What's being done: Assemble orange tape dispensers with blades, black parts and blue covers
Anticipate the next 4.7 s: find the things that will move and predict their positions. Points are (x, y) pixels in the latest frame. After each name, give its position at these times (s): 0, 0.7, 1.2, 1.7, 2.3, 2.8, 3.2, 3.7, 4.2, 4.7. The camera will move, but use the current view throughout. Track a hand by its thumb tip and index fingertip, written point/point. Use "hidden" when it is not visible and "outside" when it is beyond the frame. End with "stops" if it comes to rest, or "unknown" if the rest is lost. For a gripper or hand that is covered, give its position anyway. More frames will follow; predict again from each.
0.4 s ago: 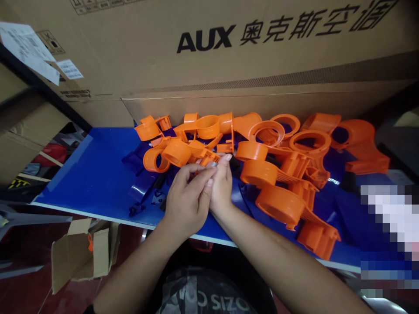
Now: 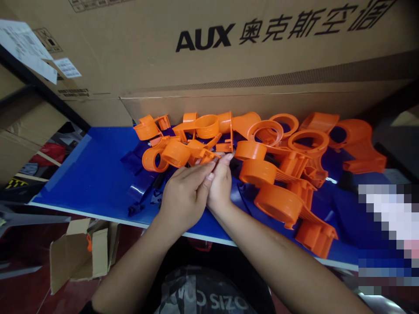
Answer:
orange tape dispenser body: (191, 154) (192, 154) (193, 153) (193, 152) (191, 157) (188, 159) (188, 157) (187, 156) (186, 159) (183, 156)
black plastic part: hidden (163, 206) (159, 198) (200, 175) (206, 171) (210, 169) (209, 167) (205, 164) (207, 163) (206, 167)
left hand: (211, 176)/(219, 164) (165, 214)/(160, 199) (161, 203)/(160, 191) (199, 184)/(199, 175) (204, 183)/(206, 171) (206, 180)/(210, 167) (207, 179)/(210, 163) (206, 174)/(207, 162) (206, 171)/(208, 160) (202, 176)/(208, 156)
right hand: (234, 150)/(207, 159) (232, 143)/(208, 154) (232, 141)/(210, 153) (233, 142)/(206, 156) (228, 146)/(207, 158) (223, 149)/(208, 160) (221, 147)/(208, 154) (217, 146)/(209, 158) (216, 147)/(206, 156) (212, 149)/(204, 154)

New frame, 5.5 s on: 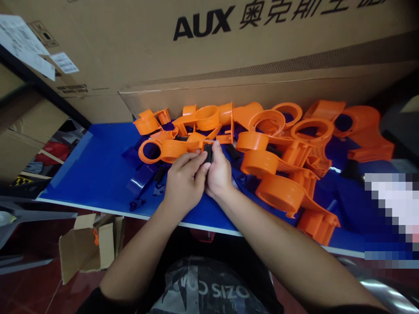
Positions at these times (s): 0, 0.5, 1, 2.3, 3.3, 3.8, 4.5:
black plastic part: (208, 154) (206, 164) (208, 162) (207, 151) (204, 146) stops
translucent blue cover: hidden hidden hidden hidden (183, 197) (176, 183) (188, 179)
left hand: (206, 162)/(209, 154) (200, 175)/(202, 168) (203, 174)/(206, 162) (205, 166)/(208, 149) (190, 203)/(181, 191) (183, 184)/(177, 183) (200, 170)/(192, 176)
right hand: (218, 136)/(205, 144) (220, 145)/(206, 144) (222, 144)/(206, 147) (215, 133)/(204, 143) (210, 130)/(203, 139) (209, 130)/(203, 137) (212, 126)/(203, 136)

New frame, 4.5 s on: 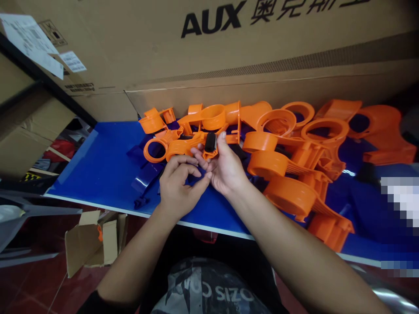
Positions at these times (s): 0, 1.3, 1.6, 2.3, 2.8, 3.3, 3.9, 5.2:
translucent blue cover: (194, 179) (193, 172) (190, 169) (179, 177) (179, 175) (181, 172) (189, 159) (205, 160)
left hand: (207, 170)/(198, 176) (212, 170)/(202, 165) (194, 166)/(192, 159) (186, 175)/(178, 173) (185, 174)/(178, 171) (188, 172)/(177, 165) (192, 158)/(183, 155) (206, 158)/(197, 159)
right hand: (219, 125)/(210, 135) (226, 123)/(210, 142) (226, 122)/(210, 140) (228, 123)/(212, 142) (227, 124)/(211, 141) (226, 126)/(209, 141) (229, 124)/(211, 146) (225, 126)/(211, 144)

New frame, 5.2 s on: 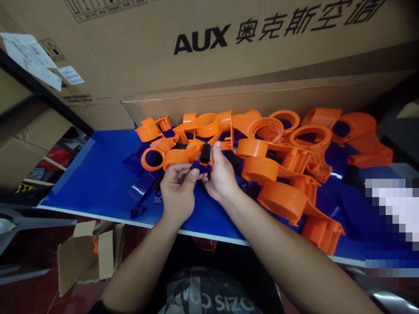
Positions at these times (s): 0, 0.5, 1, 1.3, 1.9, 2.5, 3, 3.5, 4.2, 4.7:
translucent blue cover: (200, 167) (201, 168) (201, 167) (201, 165) (201, 163) (200, 163) (201, 168) (198, 169) (194, 169) (189, 170)
left hand: (200, 166)/(191, 167) (200, 167)/(192, 170) (201, 166)/(194, 168) (205, 168)/(191, 157) (204, 166)/(193, 153) (203, 165)/(196, 152) (204, 167)/(193, 161) (199, 170)/(188, 172) (198, 169)/(192, 171) (187, 167)/(189, 171)

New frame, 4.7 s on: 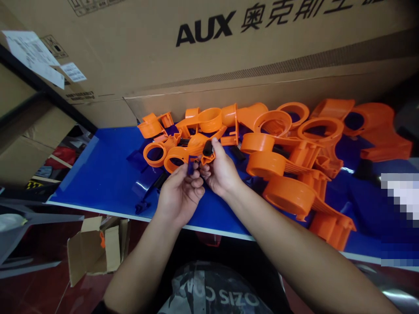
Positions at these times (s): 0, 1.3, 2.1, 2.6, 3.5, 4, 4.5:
translucent blue cover: (192, 166) (200, 161) (202, 158) (197, 159) (202, 158) stops
left hand: (191, 162)/(193, 166) (202, 162)/(195, 163) (204, 158)/(200, 162) (201, 157)/(186, 148) (202, 160)/(195, 148) (205, 163)/(196, 148) (202, 163)/(195, 146)

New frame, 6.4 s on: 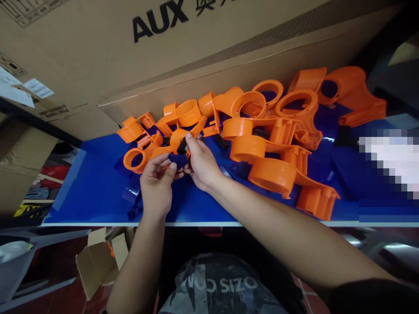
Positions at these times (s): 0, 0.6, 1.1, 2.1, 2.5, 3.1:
left hand: (177, 162)/(168, 156) (171, 167)/(173, 156) (177, 169)/(170, 162) (179, 169)/(184, 164) (179, 162)/(182, 148) (185, 155)/(176, 142)

